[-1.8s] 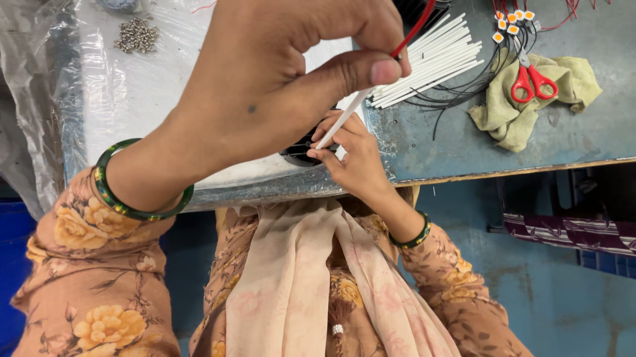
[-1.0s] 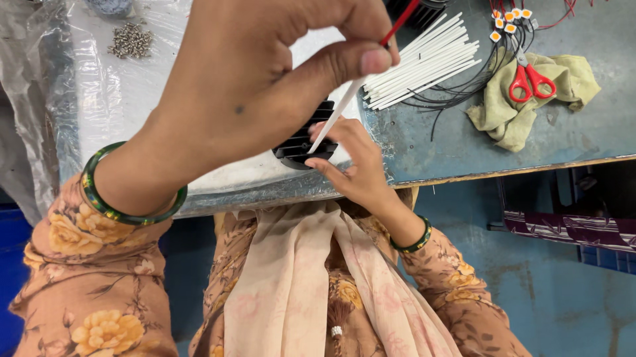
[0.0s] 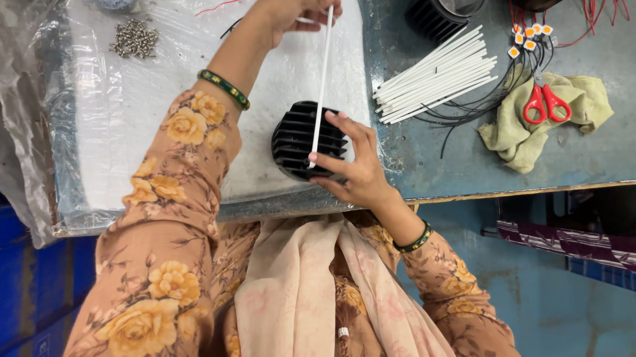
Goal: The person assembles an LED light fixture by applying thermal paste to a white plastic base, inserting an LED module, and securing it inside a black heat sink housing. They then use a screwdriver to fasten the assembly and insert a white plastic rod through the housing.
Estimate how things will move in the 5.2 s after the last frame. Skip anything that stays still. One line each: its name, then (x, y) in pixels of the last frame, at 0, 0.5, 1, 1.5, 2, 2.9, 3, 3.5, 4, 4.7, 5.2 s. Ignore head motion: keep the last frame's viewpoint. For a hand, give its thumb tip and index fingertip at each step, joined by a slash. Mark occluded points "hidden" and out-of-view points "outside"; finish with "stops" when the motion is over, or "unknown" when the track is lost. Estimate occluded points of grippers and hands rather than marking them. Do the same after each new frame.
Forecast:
black finned heat sink housing: (309, 141) (308, 142) (339, 116) (457, 141) (384, 134) (383, 135) (382, 133) (375, 133) (330, 132) (302, 132) (302, 112)
white sleeve rod over wires: (322, 87) (320, 93) (359, 86) (421, 76) (306, 81) (302, 85) (305, 83) (303, 82) (364, 83) (305, 81) (306, 62)
right hand: (313, 180)/(312, 155) (288, 184)/(303, 144) (349, 150)/(372, 107) (473, 152)/(444, 109) (428, 145)/(386, 118) (433, 143)/(385, 111) (434, 144)/(384, 111) (431, 145)/(382, 112) (316, 178)/(337, 142) (304, 183)/(301, 140) (296, 157)/(301, 115)

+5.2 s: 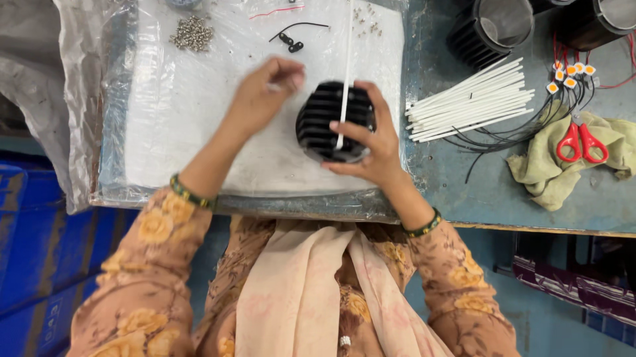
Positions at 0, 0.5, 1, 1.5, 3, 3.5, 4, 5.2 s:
black finned heat sink housing: (335, 122) (327, 101) (328, 100) (316, 90) (315, 91) (319, 93) (324, 95) (330, 93)
white sleeve rod over wires: (347, 74) (335, 57) (334, 57) (319, 52) (317, 42) (325, 42) (334, 38) (341, 51)
small black cable clamp: (295, 47) (295, 52) (288, 67) (312, 99) (317, 104) (323, 107) (332, 113) (333, 111)
green electric screwdriver: hidden hidden hidden hidden hidden outside hidden (480, 103)
left hand: (305, 82)/(303, 65) (299, 52)/(296, 45) (285, 68)/(287, 56) (302, 106)/(307, 90) (301, 115)/(315, 109) (322, 117)/(320, 107) (330, 123)/(327, 112) (337, 130)/(336, 120)
right hand: (322, 165)/(335, 124) (313, 146)/(323, 102) (311, 145)/(321, 101) (297, 137)/(306, 91) (298, 140)/(306, 92) outside unknown

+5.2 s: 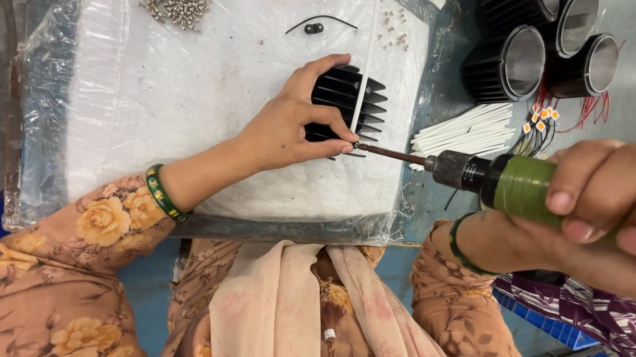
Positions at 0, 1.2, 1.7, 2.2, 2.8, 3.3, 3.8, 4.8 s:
black finned heat sink housing: (343, 109) (343, 109) (343, 108) (343, 108) (344, 107) (352, 120) stops
green electric screwdriver: (512, 183) (507, 190) (502, 183) (503, 178) (501, 178) (466, 180) (459, 197) (526, 205)
left hand: (344, 153)/(344, 142) (342, 155)/(345, 143) (339, 154)/(347, 141) (342, 155)/(345, 142) (341, 155)/(345, 141) (340, 170)/(355, 72) stops
right hand: (597, 213)/(599, 224) outside/(617, 234) (601, 224)/(615, 218) (582, 222)/(612, 214) (633, 237)/(604, 215) (590, 261)/(574, 254) (568, 248)/(574, 260) (593, 238)/(584, 258)

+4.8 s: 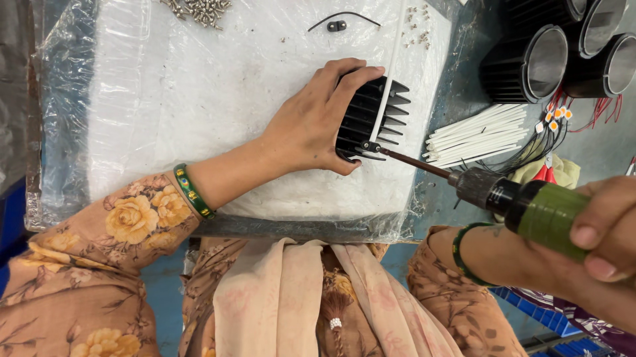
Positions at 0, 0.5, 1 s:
small black cable clamp: (370, 147) (370, 148) (373, 160)
right hand: (605, 246)/(594, 264) (600, 274)/(591, 279) unknown

